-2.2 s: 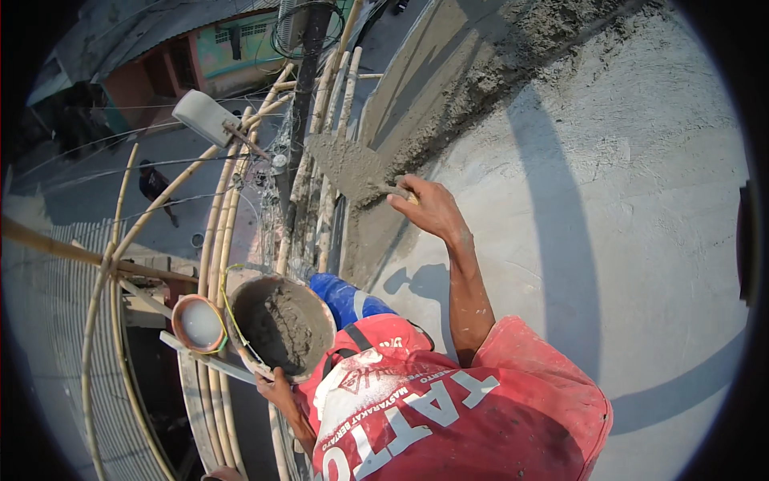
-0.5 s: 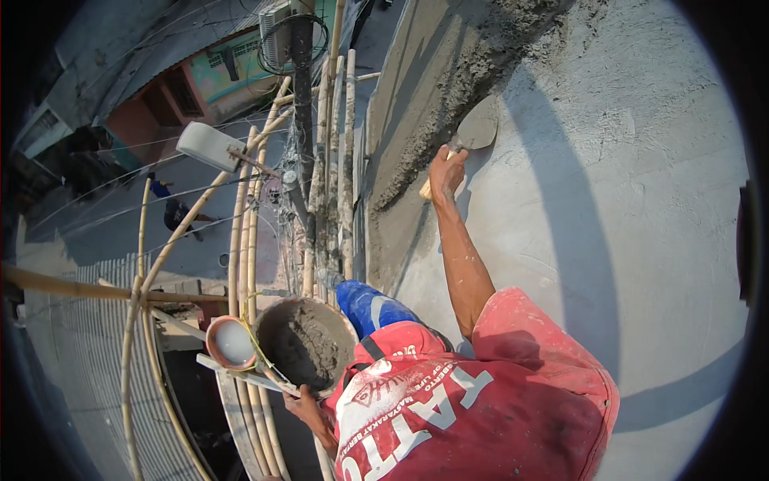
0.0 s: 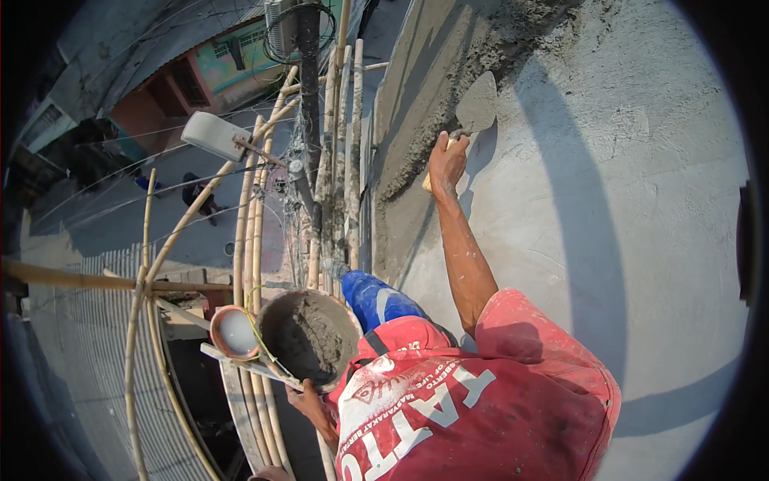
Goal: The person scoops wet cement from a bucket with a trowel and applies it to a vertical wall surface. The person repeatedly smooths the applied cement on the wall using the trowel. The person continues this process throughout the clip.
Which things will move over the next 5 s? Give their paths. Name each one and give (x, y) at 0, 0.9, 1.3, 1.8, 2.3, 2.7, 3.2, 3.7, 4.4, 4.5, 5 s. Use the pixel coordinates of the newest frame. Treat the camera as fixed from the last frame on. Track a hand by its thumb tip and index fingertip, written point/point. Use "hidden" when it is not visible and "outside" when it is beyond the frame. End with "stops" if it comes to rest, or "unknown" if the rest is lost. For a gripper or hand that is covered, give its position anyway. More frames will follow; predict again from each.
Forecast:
steel trowel with wooden handle: (469, 120) (320, 308) (333, 343) (337, 324) (337, 318) (336, 313) (336, 306) (328, 310) (319, 286) (303, 271) hidden
cement bucket with yellow handle: (308, 338) (316, 337) (310, 341) (316, 324) (314, 325) (312, 326) (310, 326) (307, 322) (304, 313) (307, 309) (303, 291)
left hand: (308, 380)/(296, 373) (320, 373)/(312, 368) (320, 378)/(311, 373) (319, 361)/(311, 357) (309, 318)/(292, 302) (308, 298)/(292, 281) (304, 350)/(288, 335) (317, 358)/(309, 356) (309, 355)/(300, 351) (310, 356)/(299, 352) (308, 318)/(292, 307)
right hand: (445, 134)/(457, 139) (339, 311)/(338, 304) (354, 336)/(352, 334) (362, 322)/(363, 320) (343, 297)/(346, 292) (350, 280)/(355, 274) (349, 301)/(351, 291) (336, 307)/(337, 303) (336, 279)/(346, 265) (328, 265)/(337, 250) unknown

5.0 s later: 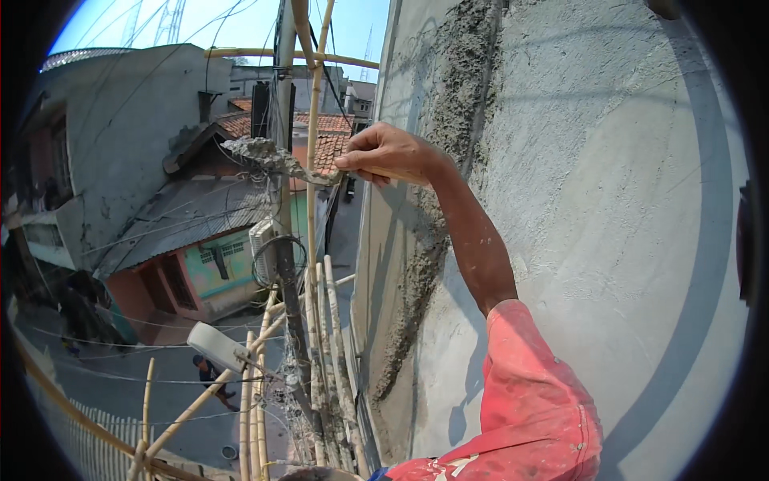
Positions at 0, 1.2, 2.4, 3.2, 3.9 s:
steel trowel with wooden handle: (294, 170) outside (296, 320) (483, 77) outside
cement bucket with yellow handle: (318, 475) outside outside outside outside
right hand: (345, 163)/(360, 177) (361, 478)/(361, 474) (331, 322)/(344, 312) (483, 87)/(482, 107) outside

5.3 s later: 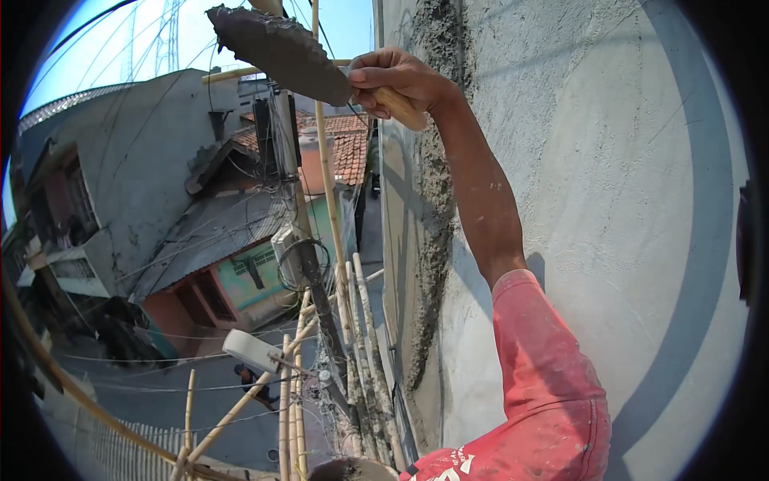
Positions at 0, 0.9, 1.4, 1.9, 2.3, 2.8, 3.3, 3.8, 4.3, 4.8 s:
steel trowel with wooden handle: (318, 78) (378, 468) outside (360, 462) (299, 271) (437, 234) (371, 477) outside (375, 479) (330, 441)
cement bucket with yellow handle: (351, 471) outside outside outside outside outside outside outside outside outside
right hand: (357, 81)/(354, 98) (387, 463)/(388, 456) outside (379, 457)/(384, 448) (340, 271)/(350, 268) (434, 244)/(435, 258) (382, 472)/(384, 467) outside (390, 475)/(395, 466) (353, 439)/(358, 426)

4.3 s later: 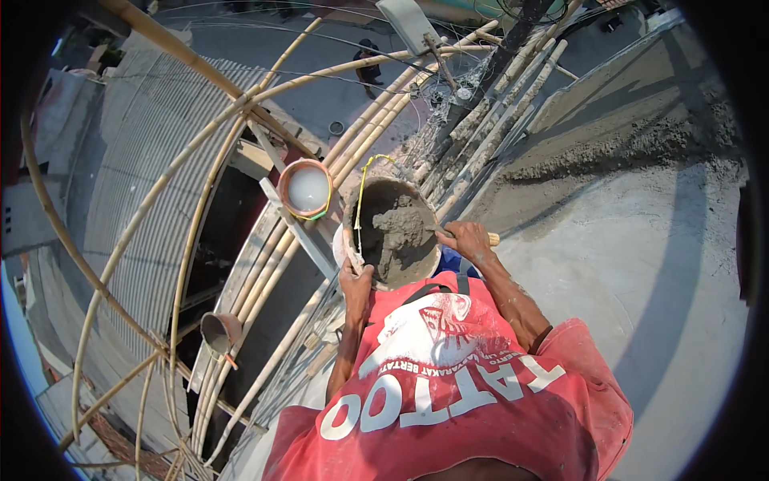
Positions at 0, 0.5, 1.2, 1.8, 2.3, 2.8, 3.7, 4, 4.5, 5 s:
steel trowel with wooden handle: (422, 226) (442, 157) hidden (393, 213) (403, 246) (491, 106) (475, 138) (416, 226) (399, 247) (423, 210)
left hand: (369, 267)/(363, 253) (359, 256)/(348, 239) (359, 249)/(347, 232) (354, 269)/(348, 256) (366, 270)/(359, 257) (366, 252)/(350, 236) (357, 256)/(341, 239) (360, 267)/(351, 254) (368, 273)/(363, 262) (366, 256)/(360, 248)
right hand: (438, 236)/(449, 233) (467, 180)/(482, 171) unknown

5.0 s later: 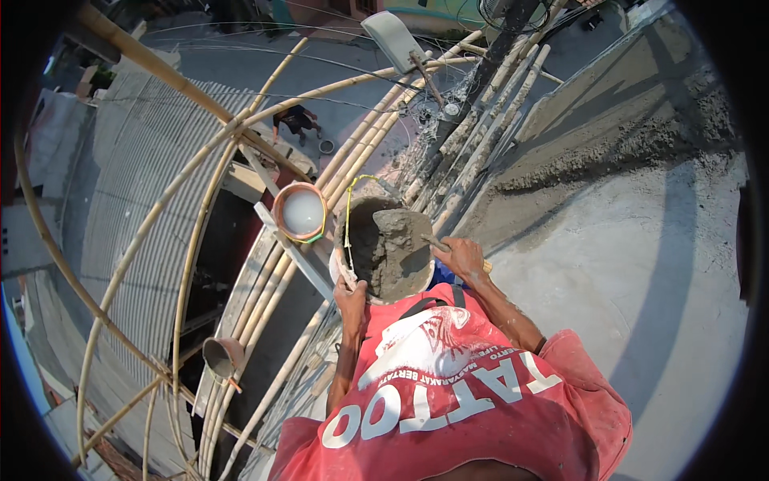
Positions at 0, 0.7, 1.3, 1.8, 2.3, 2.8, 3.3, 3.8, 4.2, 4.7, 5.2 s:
steel trowel with wooden handle: (417, 233) hidden hidden (455, 186) (411, 240) (401, 263) (492, 159) hidden hidden (455, 202) (393, 268)
cement bucket with yellow handle: (384, 249) (388, 233) (409, 208) (381, 246) (391, 256) (380, 256) (368, 248) (401, 219) (387, 223) (385, 249) (380, 262)
left hand: (363, 282)/(357, 275) (356, 259)/(345, 242) (368, 243)/(360, 226) (351, 269)/(344, 255) (369, 290)/(364, 279) (362, 293)/(357, 286) (342, 274)/(332, 258) (362, 245)/(354, 229) (357, 246)/(349, 231) (355, 279)/(349, 273) (365, 297)/(360, 291)
right hand: (436, 250)/(442, 247) (733, 179)/(729, 158) unknown

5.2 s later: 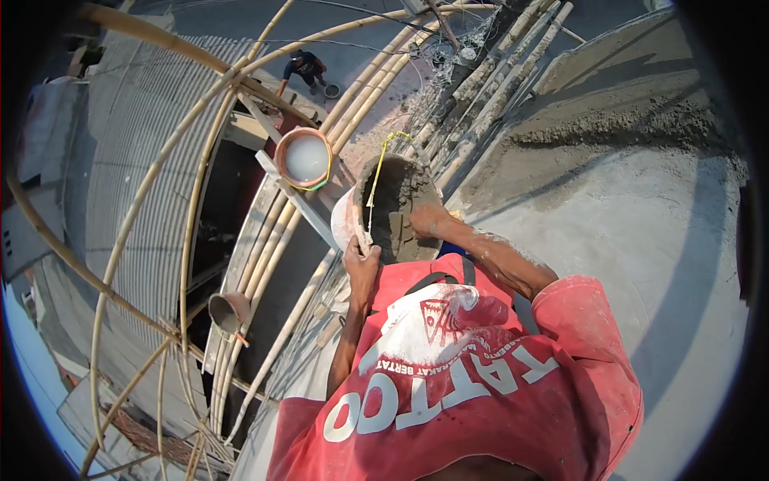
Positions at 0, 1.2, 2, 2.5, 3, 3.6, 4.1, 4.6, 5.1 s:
steel trowel with wooden handle: (405, 216) hidden (460, 138) (409, 190) (412, 217) (496, 128) hidden hidden (480, 134)
cement bucket with yellow handle: (392, 210) (395, 184) (375, 205) (394, 211) (389, 204) (389, 195) (389, 185) (405, 171) (396, 192)
left hand: (374, 249)/(370, 242) (362, 209)/(349, 190) (346, 232)/(334, 215) (370, 247)/(366, 238) (369, 244)/(364, 237) (359, 226)/(352, 219) (357, 210)/(346, 189) (373, 194)/(362, 176) (367, 225)/(360, 213)

